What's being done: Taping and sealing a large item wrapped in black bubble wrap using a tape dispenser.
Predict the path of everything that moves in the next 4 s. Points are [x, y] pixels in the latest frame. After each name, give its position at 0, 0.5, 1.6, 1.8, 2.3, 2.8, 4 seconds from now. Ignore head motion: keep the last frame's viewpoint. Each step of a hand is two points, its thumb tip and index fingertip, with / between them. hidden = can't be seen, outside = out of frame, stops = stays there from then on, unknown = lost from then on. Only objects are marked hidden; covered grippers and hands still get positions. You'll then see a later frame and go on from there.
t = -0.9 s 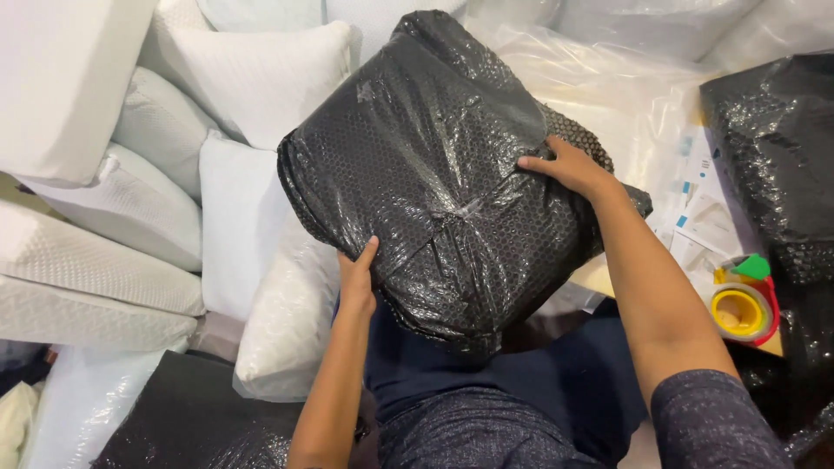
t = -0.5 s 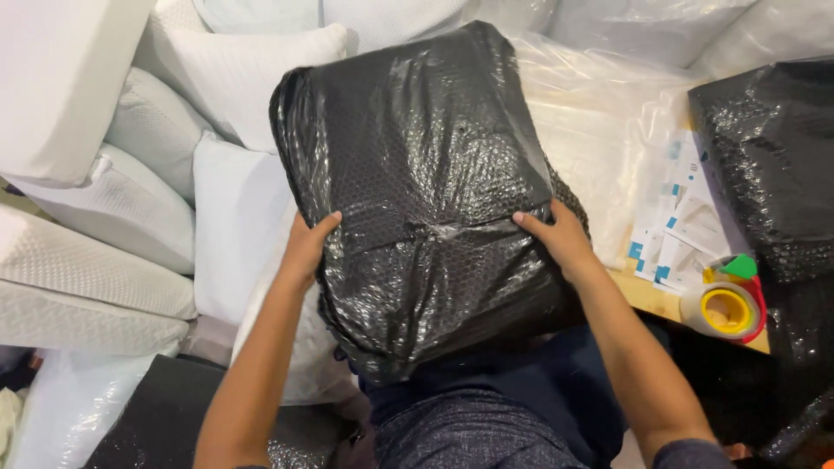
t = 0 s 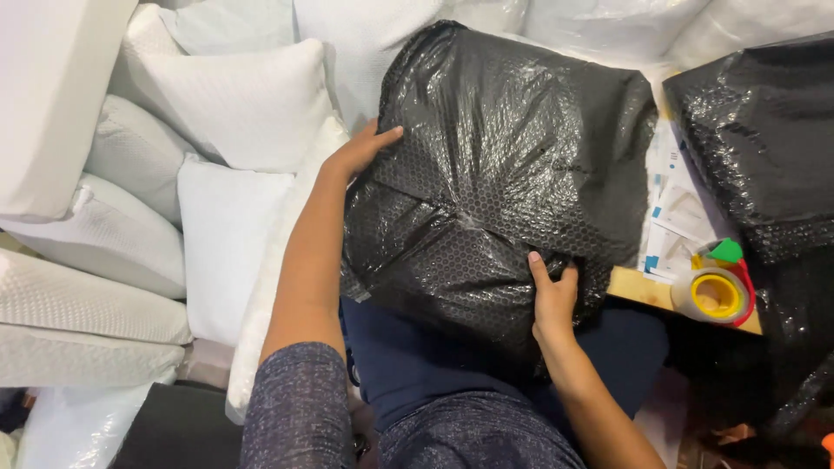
large black bubble-wrapped package: [493, 195] [492, 197] [478, 186] [491, 178] [512, 192] [507, 190] [512, 182]
left hand: [403, 128]/[381, 118] [295, 233]/[283, 215] [348, 234]/[335, 226] [337, 186]/[327, 166] [362, 164]/[333, 166] [363, 221]/[353, 206] [436, 265]/[439, 244]
right hand: [524, 250]/[559, 255] [620, 249]/[643, 254] [565, 184]/[576, 189] [564, 213]/[570, 220] [578, 242]/[574, 253] [670, 207]/[693, 201] [545, 287]/[546, 273]

